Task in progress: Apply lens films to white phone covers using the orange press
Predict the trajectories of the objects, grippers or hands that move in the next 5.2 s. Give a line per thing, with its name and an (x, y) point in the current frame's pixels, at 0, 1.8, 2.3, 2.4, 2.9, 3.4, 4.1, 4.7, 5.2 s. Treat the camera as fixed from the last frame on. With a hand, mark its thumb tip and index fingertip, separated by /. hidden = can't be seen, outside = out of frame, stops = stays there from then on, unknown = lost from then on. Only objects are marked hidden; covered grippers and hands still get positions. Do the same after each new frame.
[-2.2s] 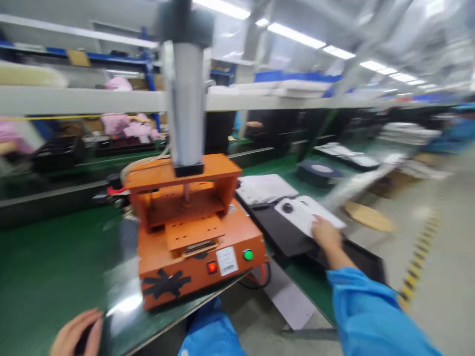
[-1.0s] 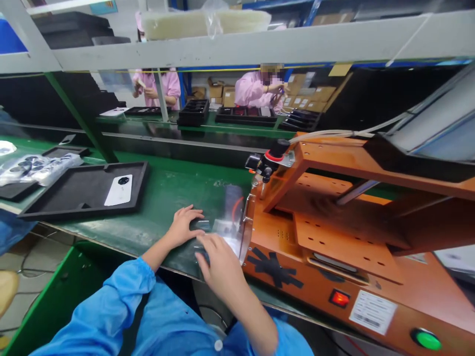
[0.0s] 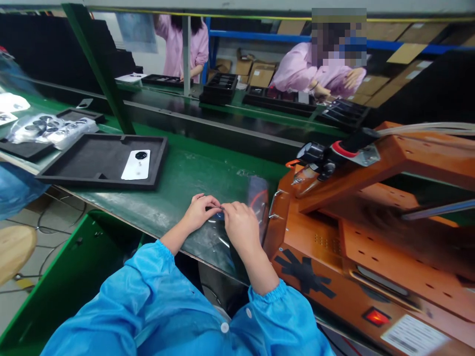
white phone cover: (137, 164) (137, 164) (135, 166) (135, 166) (146, 160) (210, 253) stops
clear lens film: (220, 212) hidden hidden hidden hidden (228, 217) (210, 231) stops
left hand: (220, 210)/(218, 209) (206, 186)/(208, 174) (132, 168)/(123, 171) (133, 167)/(124, 171) (135, 166)/(135, 153) (204, 277)/(201, 247) (211, 293)/(207, 253) stops

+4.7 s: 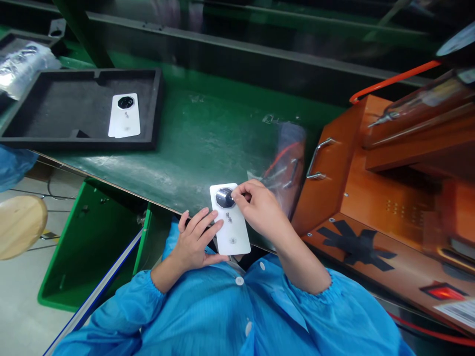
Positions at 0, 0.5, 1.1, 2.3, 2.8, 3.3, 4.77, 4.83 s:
white phone cover: (230, 219) (229, 219) (230, 219) outside outside outside outside outside
white phone cover: outside outside outside outside outside (417, 274) hidden hidden
left hand: (228, 259)/(222, 220) (228, 258)/(221, 221) (228, 258)/(222, 221) outside outside outside/(472, 291) (306, 261)/(301, 266) (304, 258)/(300, 264)
right hand: (234, 194)/(232, 200) (236, 193)/(234, 198) (236, 192)/(234, 198) outside outside outside outside outside

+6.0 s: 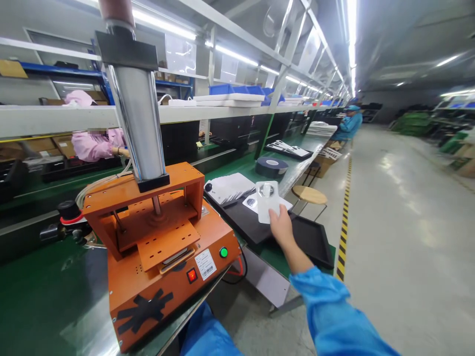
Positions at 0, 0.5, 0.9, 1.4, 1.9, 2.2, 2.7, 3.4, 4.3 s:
white phone cover: (268, 201) (244, 217) hidden hidden hidden hidden hidden hidden hidden
clear lens film: hidden hidden hidden (36, 346) outside outside outside outside outside

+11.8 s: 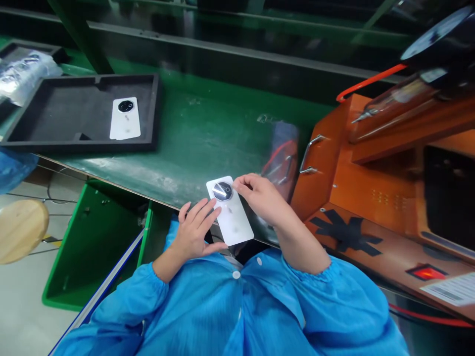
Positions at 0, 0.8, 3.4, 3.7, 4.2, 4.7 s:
white phone cover: (453, 196) (453, 196) hidden (269, 253) (262, 251) (287, 266)
white phone cover: (229, 211) (230, 209) outside (473, 196) (462, 201) (469, 202)
right hand: (235, 182)/(233, 190) (234, 183)/(231, 189) outside outside/(448, 190) outside/(438, 204) outside

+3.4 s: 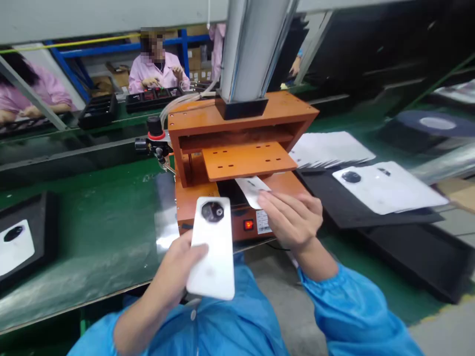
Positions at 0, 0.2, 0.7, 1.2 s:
white phone cover: hidden (196, 283) (192, 286) (218, 282)
white phone cover: (256, 192) (234, 186) (232, 191) (233, 190)
right hand: (264, 205)/(251, 200) (242, 190)/(228, 187) (242, 198)/(229, 196) (249, 198)/(237, 189)

